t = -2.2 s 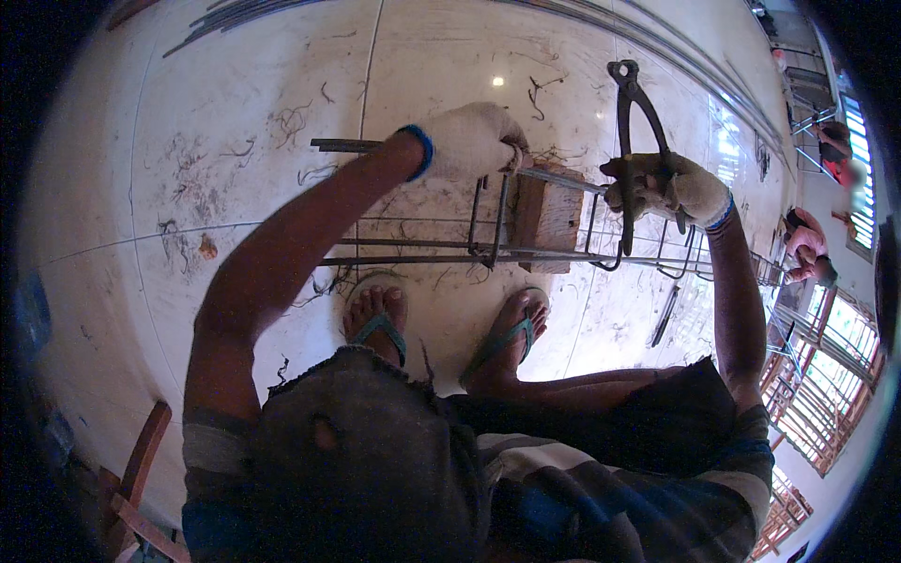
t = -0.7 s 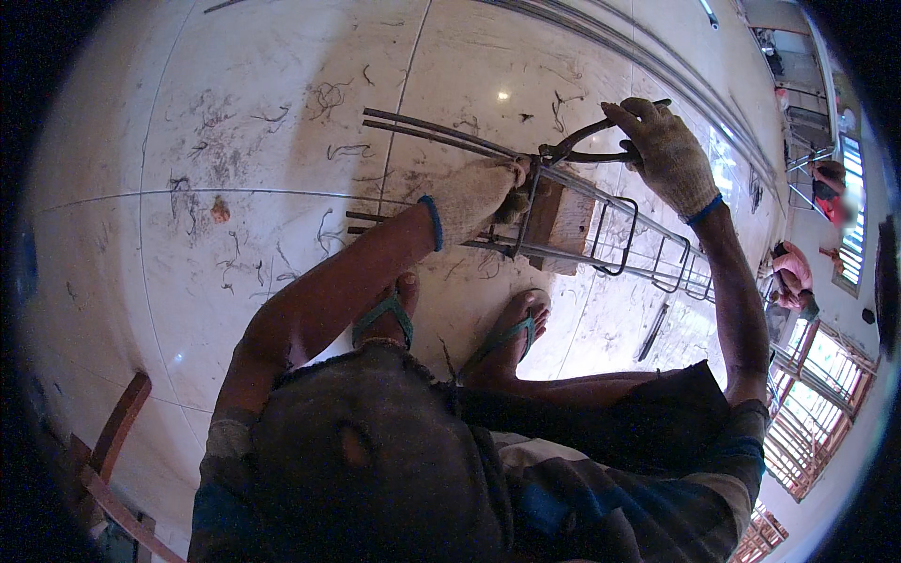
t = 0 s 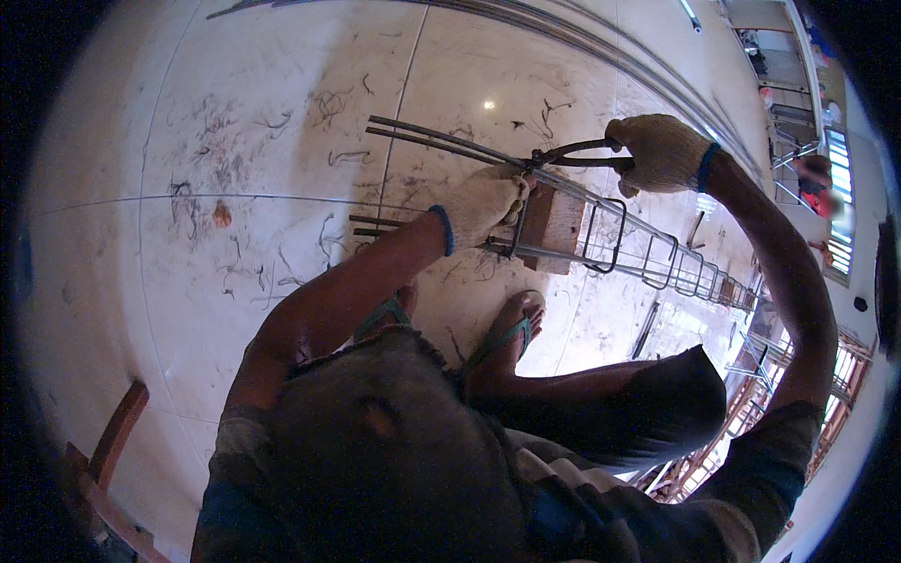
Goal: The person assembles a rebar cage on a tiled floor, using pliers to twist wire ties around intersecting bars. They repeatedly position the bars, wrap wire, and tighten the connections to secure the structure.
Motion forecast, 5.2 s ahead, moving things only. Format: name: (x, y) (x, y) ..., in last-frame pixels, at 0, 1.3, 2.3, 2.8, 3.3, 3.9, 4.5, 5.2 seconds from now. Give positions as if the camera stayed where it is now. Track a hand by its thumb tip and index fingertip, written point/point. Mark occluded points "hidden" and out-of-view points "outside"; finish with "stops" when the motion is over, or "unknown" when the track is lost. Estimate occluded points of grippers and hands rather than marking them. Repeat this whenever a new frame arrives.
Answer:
long-handled steel pliers: (583, 153) (618, 134) (615, 129) (599, 116) (618, 116) (621, 110) (614, 110) (611, 110)
left hand: (530, 180)/(534, 187) (639, 164)/(625, 147) (608, 171)/(599, 114) (609, 138)/(614, 155) (616, 144)/(610, 121) (616, 149)/(616, 105) (609, 137)/(603, 97) (607, 149)/(596, 99)
right hand: (628, 179)/(620, 143) (629, 144)/(646, 149) (684, 93)/(667, 89) (712, 68)/(647, 27) (677, 73)/(662, 72) (683, 63)/(670, 57) (697, 52)/(670, 51) (681, 51)/(648, 42)

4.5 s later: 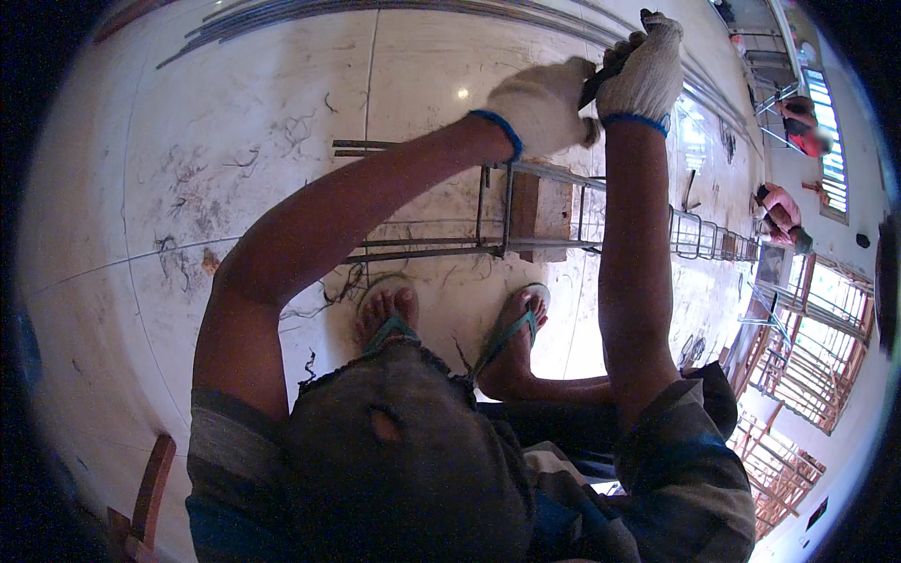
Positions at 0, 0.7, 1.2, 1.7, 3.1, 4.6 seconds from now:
long-handled steel pliers: (590, 87) (586, 88) (556, 94) (560, 90) (565, 92) (554, 155)
long rebar cage: (588, 214) (588, 214) (588, 214) (588, 214) (588, 214) (613, 215)
left hand: (589, 116)/(576, 74) (588, 129)/(569, 78) (583, 85)/(587, 57) (587, 71)/(592, 89) (534, 91)/(550, 72) (495, 204)/(463, 149)
right hand: (669, 14)/(640, 16) (652, 16)/(616, 11) (605, 9)/(595, 11) outside (582, 120)/(574, 66) (579, 213)/(568, 214)

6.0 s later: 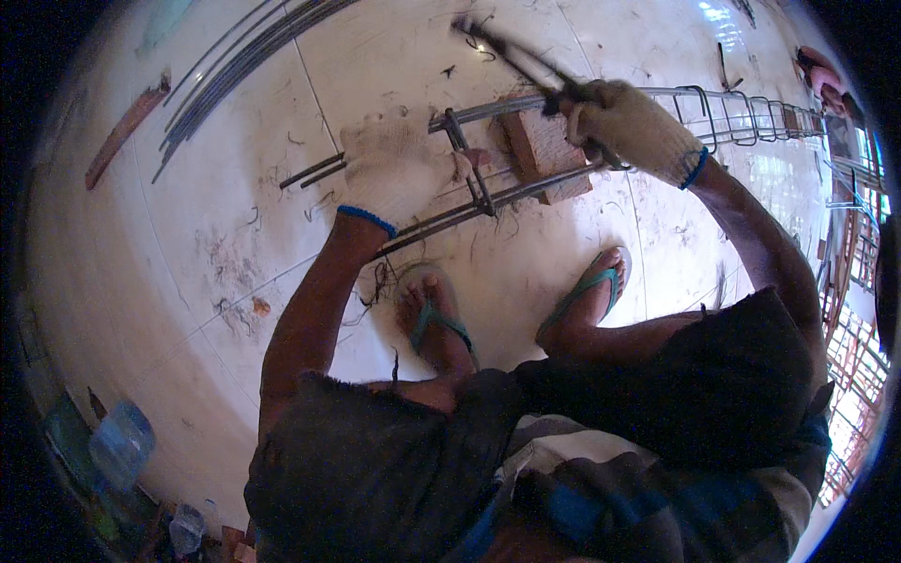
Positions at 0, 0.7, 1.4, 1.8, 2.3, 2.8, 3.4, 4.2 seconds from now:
long-handled steel pliers: (528, 68) (568, 241) (529, 257) (518, 244) (528, 237) (531, 234) (539, 239) (514, 263)
long rebar cage: (574, 135) (600, 134) (603, 133) (598, 135) (599, 134) (597, 135) (598, 136) (605, 134)
left hand: (446, 160)/(423, 115) (423, 132)/(430, 117) (432, 137)/(423, 128) (431, 135)/(434, 123) (423, 136)/(430, 127) (427, 132)/(438, 127) (424, 129)/(438, 124) (415, 183)/(409, 123)
right hand: (567, 141)/(571, 150) (604, 282)/(582, 271) (542, 277)/(530, 250) (543, 265)/(532, 239) (547, 251)/(538, 227) (546, 242)/(541, 221) (551, 241)/(547, 224) (540, 280)/(535, 256)

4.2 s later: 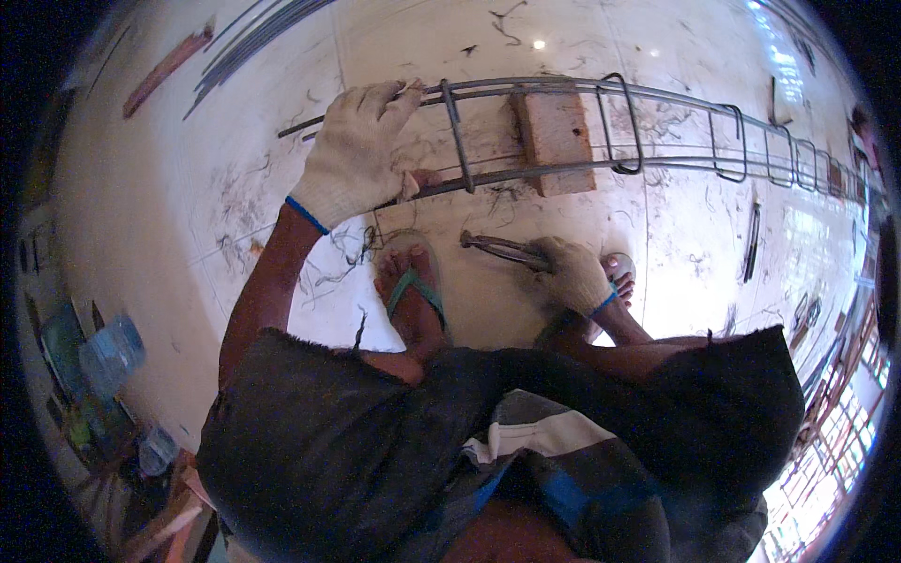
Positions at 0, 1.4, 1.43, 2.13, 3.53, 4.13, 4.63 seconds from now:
long-handled steel pliers: (510, 251) (602, 214) (610, 218) (652, 223) stops
long rebar cage: (614, 125) (619, 124) (618, 125) (636, 128) (632, 119) (642, 132) (644, 132)
left hand: (412, 148)/(414, 88) (606, 90)/(576, 87) (605, 90)/(576, 85) (583, 81)/(543, 79) (613, 93)/(564, 75) (652, 89)/(619, 46) (718, 129)/(684, 115)
right hand: (534, 274)/(535, 249) (597, 251)/(591, 235) (601, 250)/(596, 233) (735, 164)/(727, 162) (740, 165)/(740, 153) stops

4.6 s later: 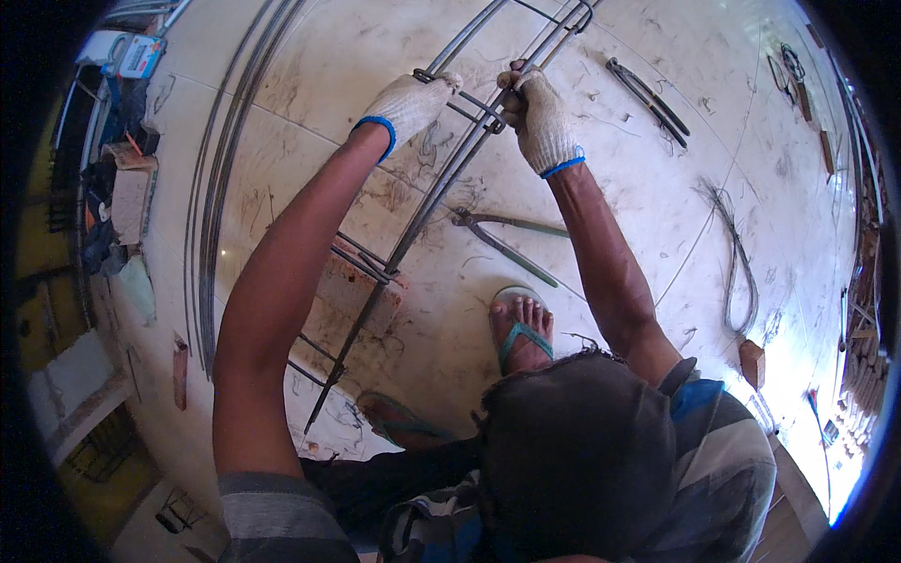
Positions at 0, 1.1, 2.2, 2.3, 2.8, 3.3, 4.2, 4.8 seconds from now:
long rebar cage: (408, 183) (380, 217) (378, 216) (376, 218) (373, 218) (368, 222) (367, 231) (357, 222)
left hand: (458, 78)/(435, 100) (320, 222)/(317, 227) (321, 228)/(324, 243) (320, 228)/(324, 243) (325, 215)/(324, 244) (324, 216)/(321, 244) (320, 226)/(319, 249) (311, 215)/(324, 228)
right hand: (520, 73)/(509, 66) (542, 53)/(518, 50) (547, 60)/(509, 62) (546, 61)/(509, 63) (426, 249)/(421, 242) (397, 273)/(392, 248) (385, 281)/(392, 263) (380, 268)/(382, 251)

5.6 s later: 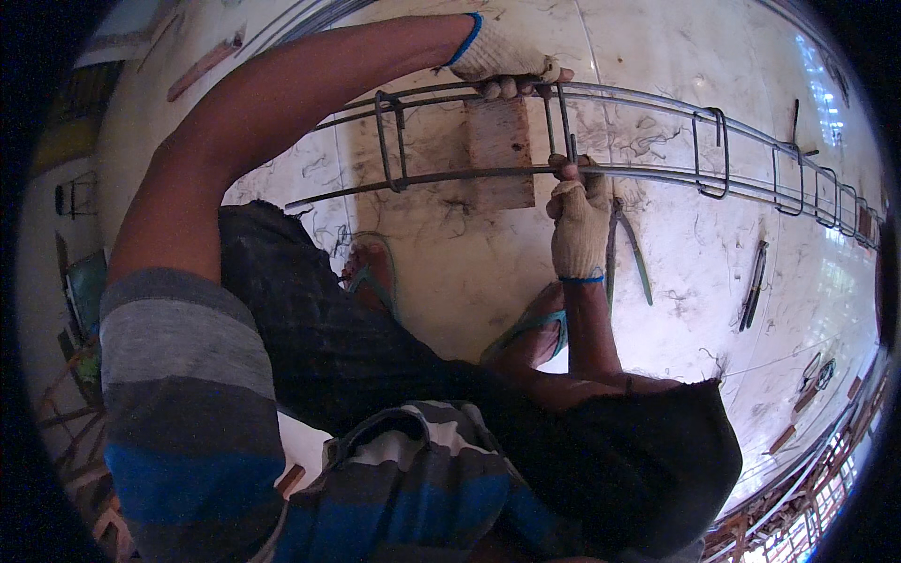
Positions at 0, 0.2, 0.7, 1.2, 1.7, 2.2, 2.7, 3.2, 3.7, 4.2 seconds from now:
long-handled steel pliers: (625, 242) (625, 242) (625, 249) (610, 232) (563, 232) (591, 234) (561, 230) (570, 233) (590, 250) (600, 248)
left hand: (564, 80)/(549, 93) (578, 79)/(547, 91) (573, 91)/(527, 93) (574, 114)/(525, 92) (567, 110)/(531, 93) (573, 100)/(527, 83) (564, 96)/(534, 82) (571, 95)/(534, 84) (572, 84)/(529, 97) (558, 74)/(536, 92)
right hand: (569, 168)/(569, 161) (571, 171)/(570, 159) (609, 256)/(647, 246) (605, 270)/(607, 255) (573, 262)/(548, 240) (595, 259)/(568, 233) (562, 263)/(544, 243) (574, 266)/(555, 244) (596, 280)/(573, 261) (601, 267)/(585, 257)

